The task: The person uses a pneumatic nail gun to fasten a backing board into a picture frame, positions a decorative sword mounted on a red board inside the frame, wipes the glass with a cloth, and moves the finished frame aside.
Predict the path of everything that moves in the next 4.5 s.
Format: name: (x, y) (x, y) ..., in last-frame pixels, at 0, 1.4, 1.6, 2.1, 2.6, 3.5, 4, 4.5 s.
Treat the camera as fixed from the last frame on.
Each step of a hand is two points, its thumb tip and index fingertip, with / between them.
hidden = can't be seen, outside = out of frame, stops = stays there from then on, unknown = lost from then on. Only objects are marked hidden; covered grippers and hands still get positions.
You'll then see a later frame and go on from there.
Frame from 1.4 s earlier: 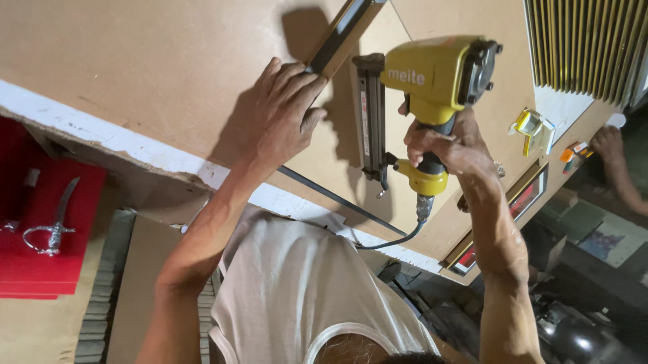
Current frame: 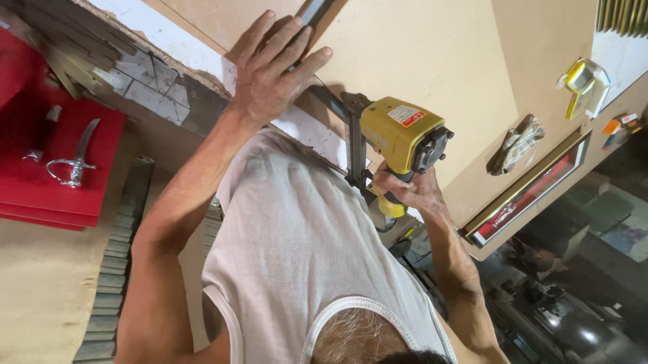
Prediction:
yellow pneumatic nail gun: (390, 152) (396, 197) (394, 195) (394, 192) (405, 208) (421, 225) (429, 224) (441, 179)
dark picture frame with mounted sword and backing board: (415, 86) (395, 106) (395, 106) (395, 106) (395, 106) (395, 106) (395, 106) hidden
left hand: (318, 73)/(326, 57) (342, 121)/(358, 117) (340, 117)/(356, 112) (346, 126)/(361, 112) (359, 138)/(374, 123) (382, 159)/(397, 157) (382, 159)/(394, 153) unknown
right hand: (383, 179)/(382, 161) (384, 215)/(385, 200) (381, 211)/(381, 202) (377, 208)/(378, 203) (391, 223)/(395, 205) (404, 238)/(408, 223) (413, 239)/(416, 222) (421, 174)/(437, 171)

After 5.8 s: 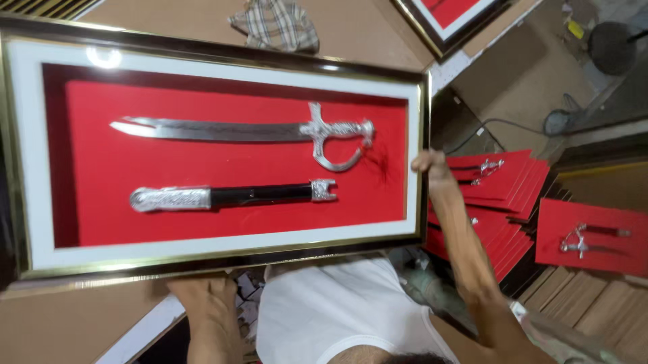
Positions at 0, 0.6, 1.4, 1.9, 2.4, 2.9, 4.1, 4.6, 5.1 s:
dark picture frame with mounted sword and backing board: (223, 160) (439, 3) outside outside outside outside outside hidden hidden
dark picture frame with mounted sword and backing board: (451, 18) (451, 18) (451, 18) (451, 18) (451, 18) outside hidden hidden hidden
left hand: (175, 251)/(190, 234) (319, 24)/(345, 21) (310, 164)/(321, 159) (367, 29)/(356, 34) outside outside outside outside outside
right hand: (425, 154)/(424, 157) (487, 71)/(487, 73) (489, 4)/(487, 15) (484, 4)/(479, 12) (465, 31)/(462, 35) outside/(446, 1) outside unknown

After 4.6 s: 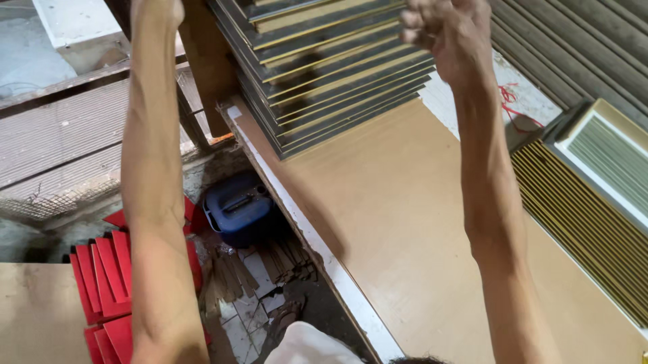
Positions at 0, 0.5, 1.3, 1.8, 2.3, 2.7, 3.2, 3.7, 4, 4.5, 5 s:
plaid cloth: hidden hidden hidden hidden outside outside (398, 263) (390, 266) (453, 324) outside (409, 252)
glazed picture frame with white inner border: hidden hidden (461, 300) (470, 314) (462, 301) stops
left hand: outside outside (379, 221)/(383, 214) (356, 207)/(358, 209) (366, 208)/(371, 202) (368, 217)/(371, 210) unknown
right hand: (426, 2)/outside (396, 90)/(394, 36) outside outside outside outside (383, 276)/(394, 259) (354, 289)/(376, 266) (406, 330)/(445, 329) outside (379, 265)/(398, 242)

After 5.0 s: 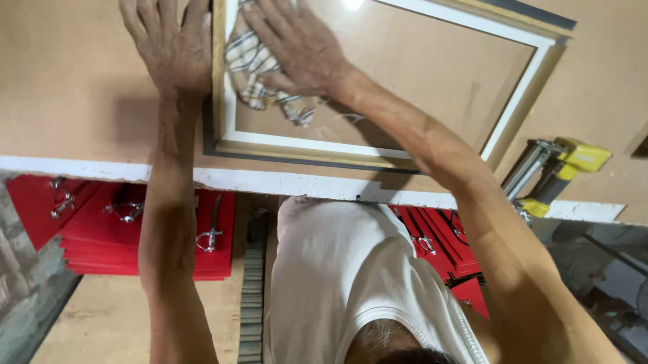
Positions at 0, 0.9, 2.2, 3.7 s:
plaid cloth: (263, 69) outside stops
glazed picture frame with white inner border: (380, 81) (398, 90) (404, 63) (542, 78)
left hand: (209, 16)/outside outside outside (564, 67)/(556, 4)
right hand: (258, 82)/(254, 14) (562, 82)/(587, 69) (558, 90)/(558, 87) (526, 216)/(526, 176)

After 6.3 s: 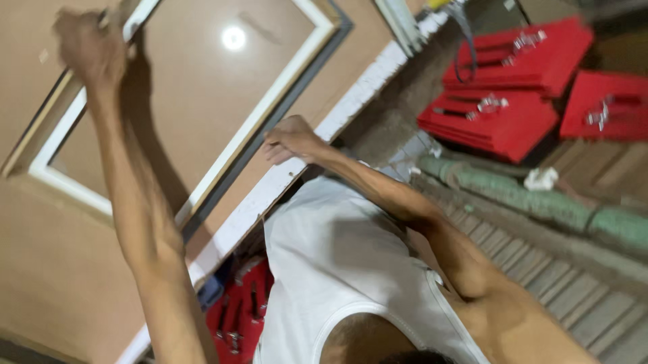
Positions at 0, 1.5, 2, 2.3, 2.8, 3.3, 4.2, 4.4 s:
glazed picture frame with white inner border: (187, 91) hidden (202, 26) stops
red board with decorative sword and sheath: hidden (538, 50) (587, 83) (618, 94) (311, 53) (267, 130) stops
right hand: (266, 135)/(268, 141) (542, 46)/(543, 51) (583, 126)/(594, 120) (601, 198)/(617, 187) (494, 74)/(507, 62) (413, 68)/(408, 60) (416, 49)/(411, 43) (416, 45)/(407, 38)

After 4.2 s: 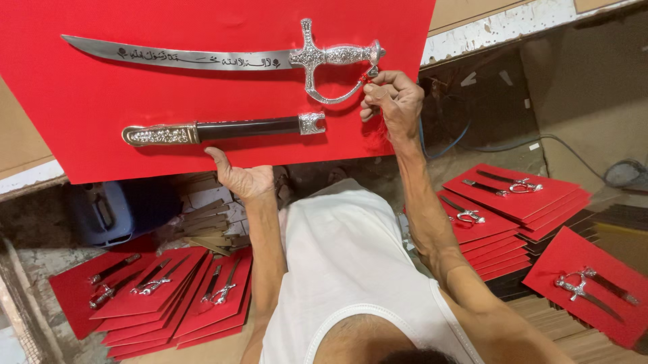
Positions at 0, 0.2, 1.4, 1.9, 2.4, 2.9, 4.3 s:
red board with decorative sword and sheath: (218, 76) (222, 78) outside (190, 38) (199, 68) (201, 78) (196, 63)
left hand: (208, 149)/(219, 123) (210, 150)/(220, 124) (1, 65)/(3, 60) (10, 82)/(5, 69) (55, 74)/(48, 58) (70, 86)/(55, 70) (99, 109)/(59, 91)
right hand: (371, 85)/(372, 82) (374, 84)/(371, 77) outside outside (334, 18)/(342, 5) (332, 24)/(333, 15) outside

